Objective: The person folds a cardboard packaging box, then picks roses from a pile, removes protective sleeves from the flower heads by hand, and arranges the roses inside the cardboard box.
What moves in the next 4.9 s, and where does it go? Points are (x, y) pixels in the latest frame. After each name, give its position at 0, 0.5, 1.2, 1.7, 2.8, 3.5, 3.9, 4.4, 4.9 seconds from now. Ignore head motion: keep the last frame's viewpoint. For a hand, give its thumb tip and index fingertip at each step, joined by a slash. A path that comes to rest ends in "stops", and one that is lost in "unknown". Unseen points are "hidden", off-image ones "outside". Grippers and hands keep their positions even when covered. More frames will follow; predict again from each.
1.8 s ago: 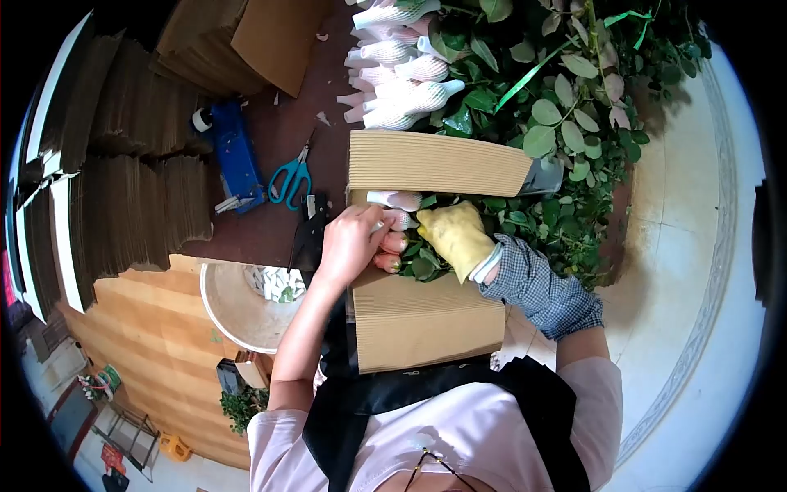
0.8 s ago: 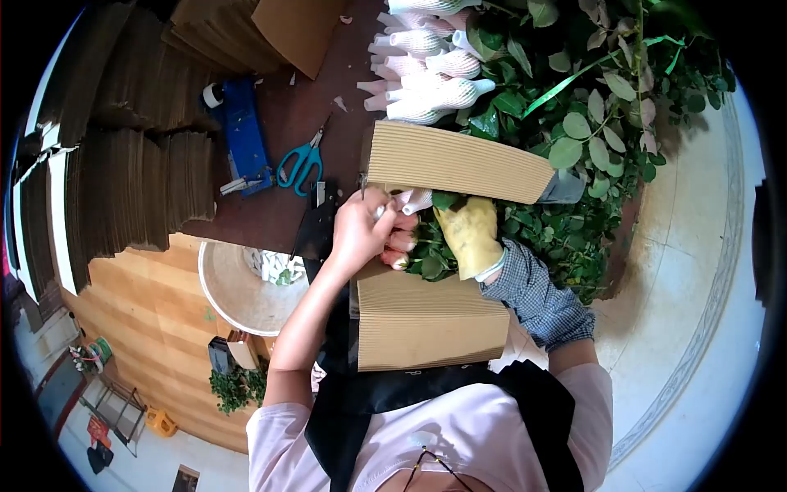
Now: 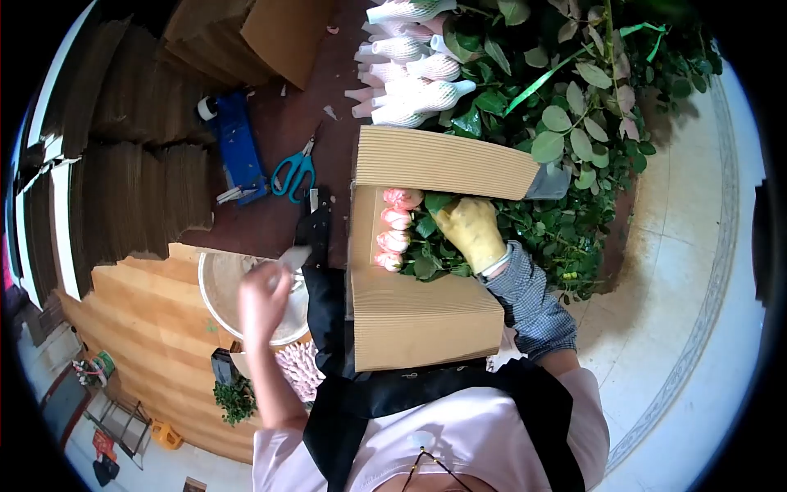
left hand: (288, 268)/(283, 274) (364, 250)/(361, 248) (368, 261)/(357, 229) (382, 267)/(378, 251) (388, 216)/(380, 194) (379, 223)/(372, 204) (394, 232)/(392, 226) (395, 237)/(390, 223) (401, 238)/(389, 223)
right hand: (442, 213)/(455, 216) (414, 262)/(421, 242) (402, 265)/(412, 243) (408, 228)/(412, 224) (410, 223)/(412, 207) (402, 213)/(393, 188) (407, 236)/(400, 211) (245, 78)/outside unknown

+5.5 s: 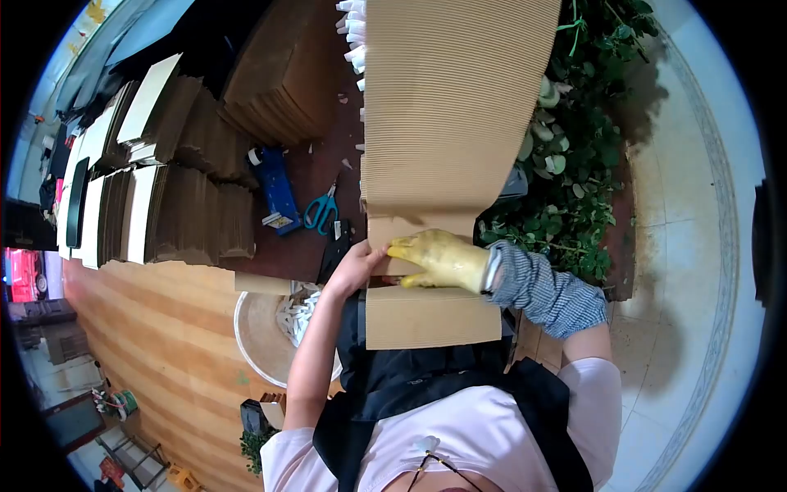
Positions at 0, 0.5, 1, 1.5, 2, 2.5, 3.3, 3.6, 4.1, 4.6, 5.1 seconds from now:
large corrugated cardboard sheet: (440, 135) (433, 144) (424, 198) (420, 198) (419, 200) (419, 197) (438, 197) stops
small cardboard strip: hidden hidden hidden hidden (102, 252) (392, 246) (397, 238) (397, 238) (393, 249) (404, 229) (404, 229)
pink rose with pale leaves: (512, 76) (512, 76) (512, 76) (512, 76) (512, 76) (512, 76) (512, 76) (505, 72) (501, 248) (495, 270) (478, 269)
left hand: (388, 244)/(391, 245) (376, 268)/(359, 257) (434, 223)/(418, 203) (180, 179)/(150, 157) (132, 234)/(124, 220) (388, 245)/(380, 249) (413, 261)/(406, 250) (411, 262)/(404, 255) (401, 214)/(411, 238) (413, 279)/(402, 261) (399, 282)/(407, 269)
right hand: (403, 283)/(389, 252) (417, 265)/(395, 227) (419, 257)/(396, 228) (416, 263)/(395, 228) (418, 266)/(397, 229) (426, 258)/(416, 238) (470, 223)/(451, 199) (546, 126)/(551, 114) (526, 240)/(514, 230) (528, 286)/(529, 271) (542, 237)/(536, 223)

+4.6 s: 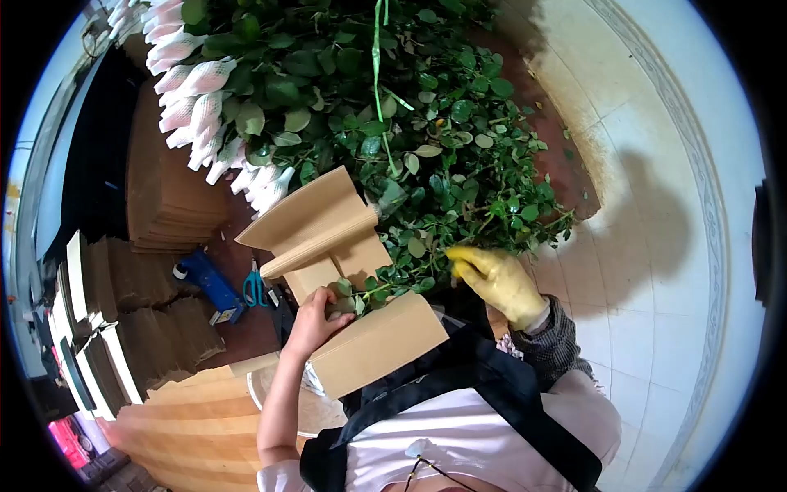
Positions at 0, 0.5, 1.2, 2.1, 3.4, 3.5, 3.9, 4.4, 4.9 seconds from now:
pink rose with pale leaves: (418, 273) (407, 276) (401, 287) hidden hidden hidden hidden hidden hidden
pink rose with leafy stem: hidden hidden (532, 128) (399, 273) (395, 291) hidden hidden hidden hidden
pink rose with leafy stem: hidden hidden hidden hidden (394, 221) (365, 299) (385, 264) (393, 258) (393, 258)
white foam net sleeve: hidden hidden hidden hidden (324, 219) (309, 367) (323, 270) (329, 279) (329, 279)
left hand: (349, 315)/(332, 304) (339, 323)/(340, 308) (345, 322)/(338, 306) (334, 321)/(333, 298) (332, 316)/(334, 291) stops
right hand: (456, 275)/(452, 259) (448, 221)/(438, 207) (513, 146)/(514, 130) (444, 271)/(431, 250) (431, 219)/(421, 218) (394, 284)/(367, 262) (416, 257)/(415, 254) (390, 103)/(371, 69) outside

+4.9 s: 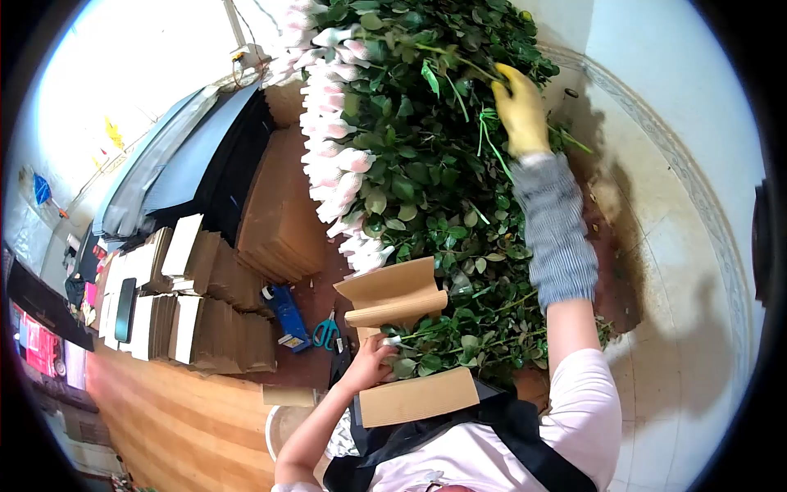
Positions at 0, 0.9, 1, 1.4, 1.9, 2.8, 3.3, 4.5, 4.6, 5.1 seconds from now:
pink rose with pale leaves: (448, 367) (448, 367) (448, 367) (448, 367) (448, 367) (448, 367) (448, 367) (448, 367) (445, 367) (430, 367)
pink rose with leafy stem: (455, 59) (468, 315) (460, 328) stops
pink rose with leafy stem: hidden hidden hidden hidden (429, 136) (505, 294) (555, 259) (428, 318) stops
white foam net sleeve: hidden hidden hidden hidden hidden hidden (394, 376) (394, 376) (392, 376) (342, 356)
white foam net sleeve: hidden hidden hidden hidden hidden (471, 374) (529, 215) (375, 326) stops
left hand: (386, 368)/(394, 352) (385, 366)/(390, 340) (384, 371)/(387, 342) (391, 368)/(389, 343) (385, 369)/(386, 348) (389, 367)/(386, 342) (393, 365)/(386, 336) (356, 364)/(359, 369) (376, 371)/(371, 374) (321, 353)/(322, 358)
right hand: (498, 86)/(501, 68) (503, 310)/(490, 296) (506, 319)/(490, 311) (499, 337)/(484, 323) (444, 156)/(434, 143) (513, 259)/(510, 240) (587, 259)/(585, 234) (414, 350)/(393, 328) (400, 371)/(395, 361) (406, 369)/(406, 364)

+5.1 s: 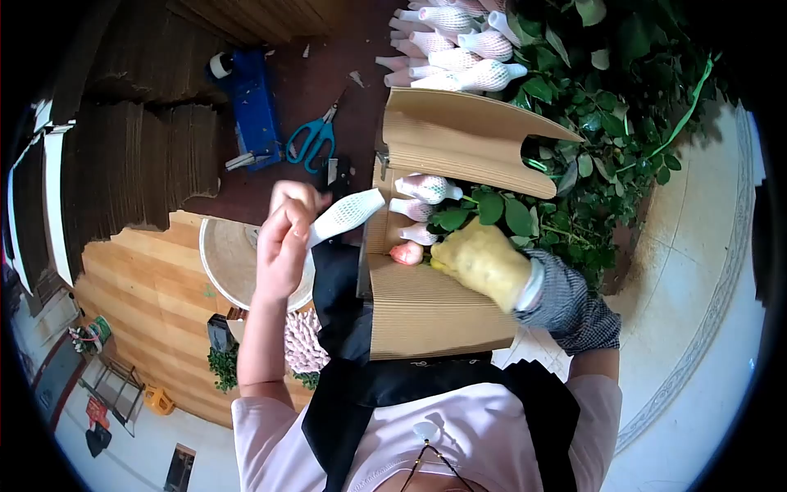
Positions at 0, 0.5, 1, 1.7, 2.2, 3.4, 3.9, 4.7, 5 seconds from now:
white foam net sleeve: (418, 234) (419, 233) (358, 237) hidden hidden hidden hidden hidden hidden
white foam net sleeve: (412, 209) (412, 209) (412, 209) (380, 205) hidden hidden hidden hidden hidden
white foam net sleeve: (427, 188) (427, 188) (427, 188) (427, 188) (416, 188) (262, 270) hidden hidden hidden
left hand: (315, 222)/(314, 231) (404, 235)/(387, 235) (342, 217)/(333, 229) (396, 201)/(378, 194) (376, 206)/(374, 209) (262, 281)/(245, 272) (384, 225)/(380, 213) (403, 259)/(412, 229) (406, 259)/(407, 236)
right hand: (434, 255)/(433, 244) (442, 246)/(451, 231) (442, 239)/(452, 230) (463, 215)/(471, 213) (460, 199)/(466, 203) (468, 206)/(469, 194) (433, 237)/(455, 233) (423, 254)/(429, 238) (438, 219)/(451, 198)

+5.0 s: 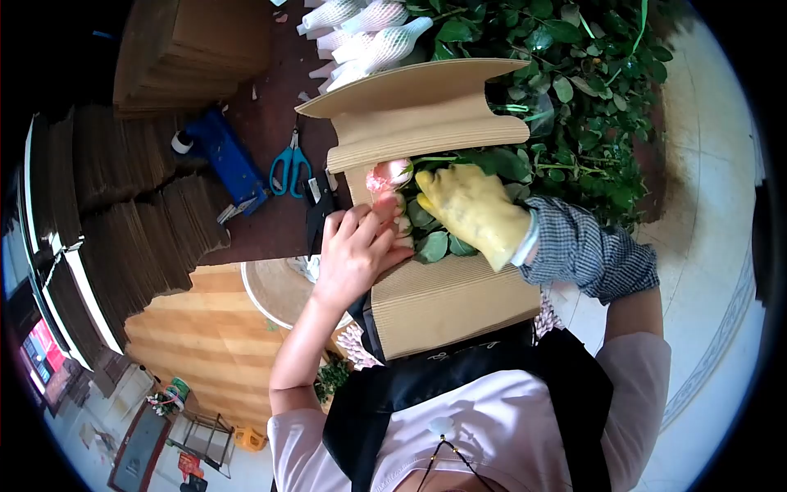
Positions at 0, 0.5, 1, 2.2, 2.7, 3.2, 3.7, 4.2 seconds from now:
large corrugated cardboard sheet: (424, 133) (424, 133) (424, 133) (422, 127) (448, 268) (437, 242) (446, 248) (448, 255)
small cardboard strip: hidden hidden hidden hidden hidden hidden (95, 397) (397, 205)
pink rose with leafy stem: (449, 203) (447, 202) hidden (473, 193) hidden hidden hidden hidden
pink rose with leafy stem: (455, 172) (448, 177) (448, 183) (471, 177) hidden hidden hidden hidden
pink rose with leafy stem: (480, 162) (480, 162) (469, 166) (488, 176) hidden hidden hidden hidden
left hand: (401, 251)/(391, 229) (386, 199)/(359, 177) (392, 204)/(370, 183) (405, 219)/(402, 203) (423, 225)/(424, 206) (94, 340)/(68, 346) (96, 378)/(86, 379) (397, 206)/(365, 216)
right hand: (423, 201)/(429, 176) (418, 205)/(413, 179) (413, 192)/(391, 168) (494, 74)/(493, 42) (450, 227)/(416, 184) (434, 238)/(400, 186) (432, 231)/(401, 180) (439, 210)/(436, 178)

